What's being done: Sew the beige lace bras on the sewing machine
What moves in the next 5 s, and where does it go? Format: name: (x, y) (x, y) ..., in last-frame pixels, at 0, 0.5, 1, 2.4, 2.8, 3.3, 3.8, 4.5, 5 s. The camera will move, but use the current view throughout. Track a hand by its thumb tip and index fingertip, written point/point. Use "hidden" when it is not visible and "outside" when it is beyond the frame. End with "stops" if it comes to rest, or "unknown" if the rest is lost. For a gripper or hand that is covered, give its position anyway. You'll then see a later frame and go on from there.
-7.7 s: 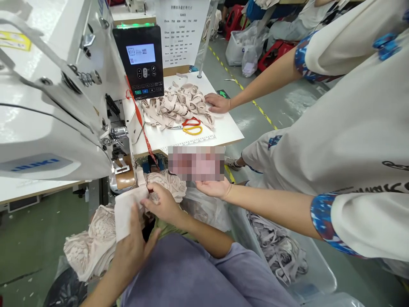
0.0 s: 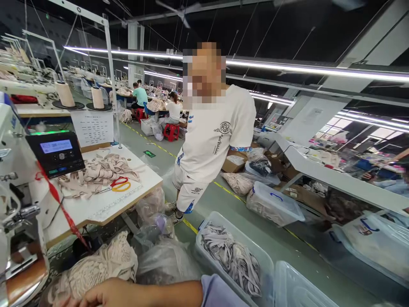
beige lace bra: hidden hidden (82, 288) outside outside (74, 296) (104, 261) (112, 249) (109, 249)

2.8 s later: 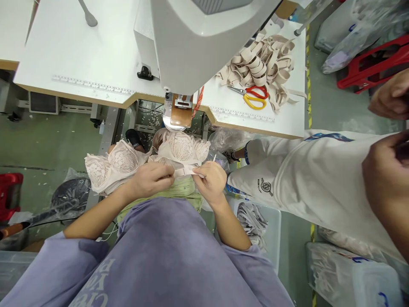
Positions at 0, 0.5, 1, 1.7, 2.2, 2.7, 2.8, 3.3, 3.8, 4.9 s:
beige lace bra: (182, 152) (191, 149) (214, 147) (223, 144) (223, 142) (225, 158) (211, 153) (193, 147) stops
left hand: (171, 177)/(169, 181) (175, 173)/(174, 174) (195, 167)/(190, 166) (213, 163)/(206, 165) unknown
right hand: (194, 169)/(192, 174) (188, 167)/(186, 167) (204, 168)/(205, 169) (212, 168)/(215, 166) (201, 154)/(203, 154) (268, 154)/(257, 151) (269, 157)/(259, 151) (229, 165)/(228, 159) (223, 163)/(222, 159) (220, 160)/(218, 157)

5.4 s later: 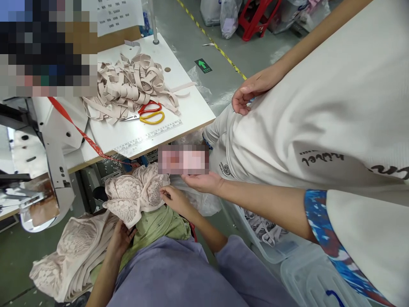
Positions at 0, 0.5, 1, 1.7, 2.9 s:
beige lace bra: (136, 193) (136, 194) (136, 194) (137, 194) (129, 198)
left hand: (124, 219)/(128, 217) (123, 216)/(128, 215) (124, 216)/(128, 215) (124, 216)/(129, 215) (118, 222)/(118, 231)
right hand: (162, 195)/(159, 193) (163, 209)/(163, 181) (158, 197)/(165, 167) (156, 194)/(162, 164) (140, 214)/(137, 197)

